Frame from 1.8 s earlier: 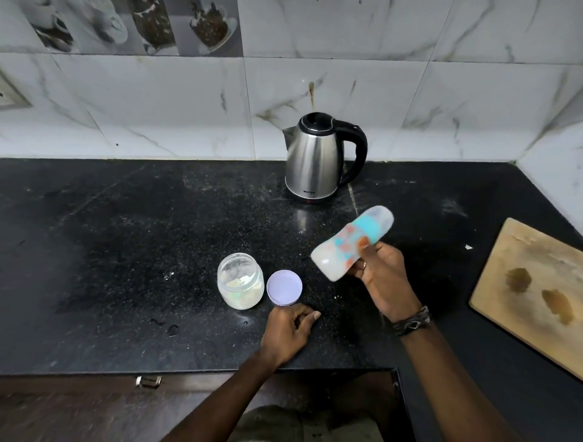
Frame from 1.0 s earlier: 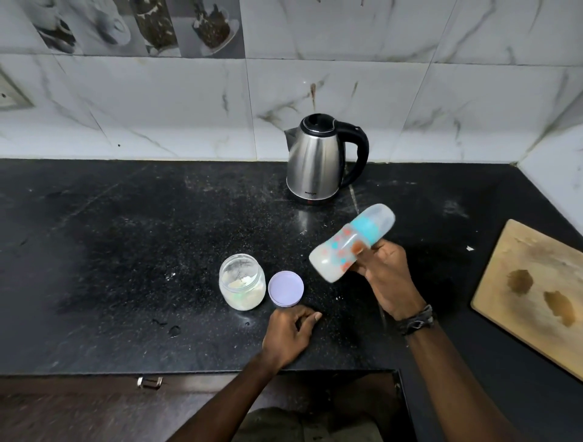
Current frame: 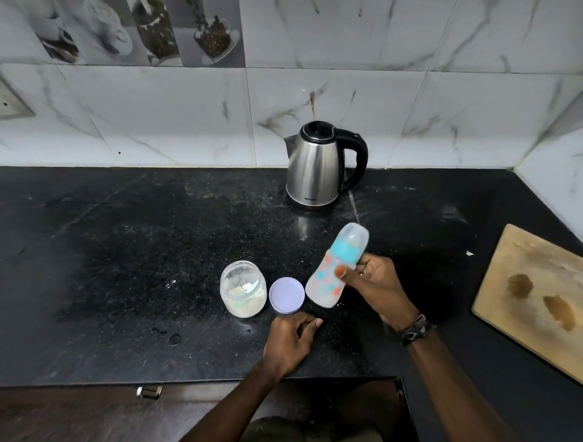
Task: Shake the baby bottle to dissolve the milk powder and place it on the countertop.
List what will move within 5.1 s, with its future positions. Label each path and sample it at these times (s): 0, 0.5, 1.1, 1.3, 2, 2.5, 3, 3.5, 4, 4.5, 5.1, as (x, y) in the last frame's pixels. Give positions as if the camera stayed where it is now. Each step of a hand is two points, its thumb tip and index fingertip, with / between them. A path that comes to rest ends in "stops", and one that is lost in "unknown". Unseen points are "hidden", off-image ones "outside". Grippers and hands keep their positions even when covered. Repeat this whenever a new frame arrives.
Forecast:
baby bottle with teal collar: (337, 264) (347, 258) (335, 264) (356, 244) (342, 266) (360, 248) (372, 237) (341, 259) (354, 248) (371, 236) (365, 240)
right hand: (339, 265)/(337, 256) (348, 252)/(344, 251) (339, 261)/(333, 256) (358, 240)/(348, 245) (347, 262)/(339, 256) (360, 247)/(354, 246) (379, 232)/(362, 236) (341, 261)/(339, 251) (347, 253)/(351, 242) (364, 242)/(362, 237) (358, 246)/(358, 238)

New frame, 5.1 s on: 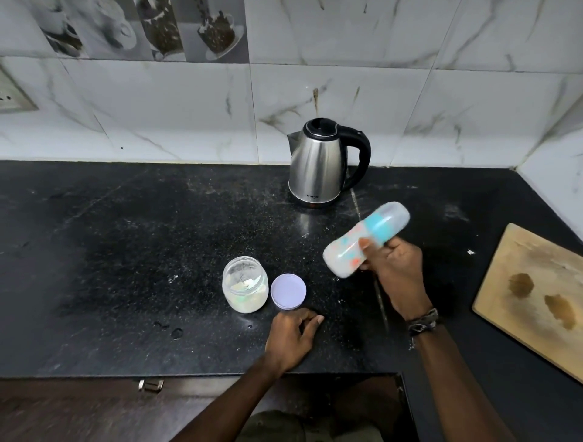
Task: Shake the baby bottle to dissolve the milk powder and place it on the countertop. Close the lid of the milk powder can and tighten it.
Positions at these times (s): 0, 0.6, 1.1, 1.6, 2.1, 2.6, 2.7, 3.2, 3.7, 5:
baby bottle with teal collar: (366, 239) (359, 241) (361, 238) (339, 265) (339, 243) (340, 209) (339, 206) (332, 208) (328, 211) (328, 211)
round lavender lid: (288, 291) (288, 291) (288, 291) (288, 291) (288, 291) (288, 291) (288, 291) (288, 291) (288, 291) (292, 259)
left hand: (318, 314)/(316, 321) (318, 316)/(316, 322) (317, 314)/(316, 321) (317, 318)/(315, 325) (323, 313)/(319, 326) (323, 313)/(321, 326) (322, 313)/(320, 326) (321, 311)/(318, 325) (317, 312)/(316, 325) (262, 316)/(211, 283)
right hand: (359, 245)/(359, 237) (357, 242)/(354, 239) (366, 239)/(354, 237) (337, 266)/(338, 256) (332, 255)/(338, 238) (329, 218)/(343, 208) (327, 214)/(341, 204) (321, 219)/(336, 209) (328, 238)/(345, 219) (278, 268)/(280, 237)

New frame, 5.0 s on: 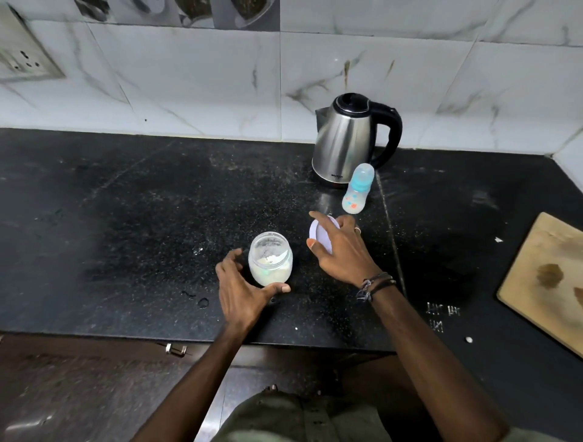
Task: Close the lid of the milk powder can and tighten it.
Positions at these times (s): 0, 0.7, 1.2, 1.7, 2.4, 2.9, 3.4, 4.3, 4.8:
clear milk powder jar: (271, 260) (287, 258) (301, 259) (315, 264) (314, 267) (318, 271) (306, 268) (312, 260) (310, 256)
round lavender lid: (323, 234) (298, 240) (308, 244) (323, 253) (320, 258) (324, 261) (311, 258) (318, 247) (316, 246)
left hand: (290, 288)/(241, 254) (309, 275)/(277, 238) (321, 278)/(292, 235) (339, 283)/(311, 242) (337, 288)/(305, 240) (343, 291)/(310, 250) (329, 289)/(299, 242) (338, 280)/(306, 244) (338, 270)/(302, 231)
right hand: (309, 243)/(312, 212) (295, 259)/(304, 241) (311, 264)/(282, 227) (298, 242)/(328, 234) (315, 279)/(300, 239) (293, 256)/(333, 244) (304, 282)/(295, 234) (294, 249)/(326, 227) (294, 224)/(333, 236)

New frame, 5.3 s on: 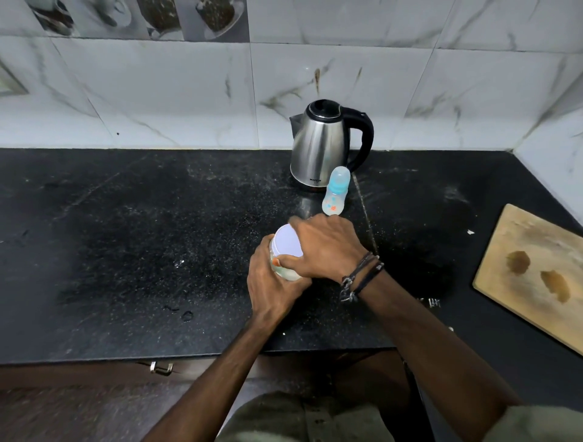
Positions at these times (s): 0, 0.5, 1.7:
clear milk powder jar: (288, 257) (291, 255) (295, 193)
round lavender lid: (292, 243) (294, 241) (294, 183)
left hand: (312, 274)/(279, 237) (317, 266)/(279, 234) (313, 209)/(281, 184)
right hand: (271, 253)/(293, 224) (274, 241)/(310, 244) (317, 228)/(323, 236)

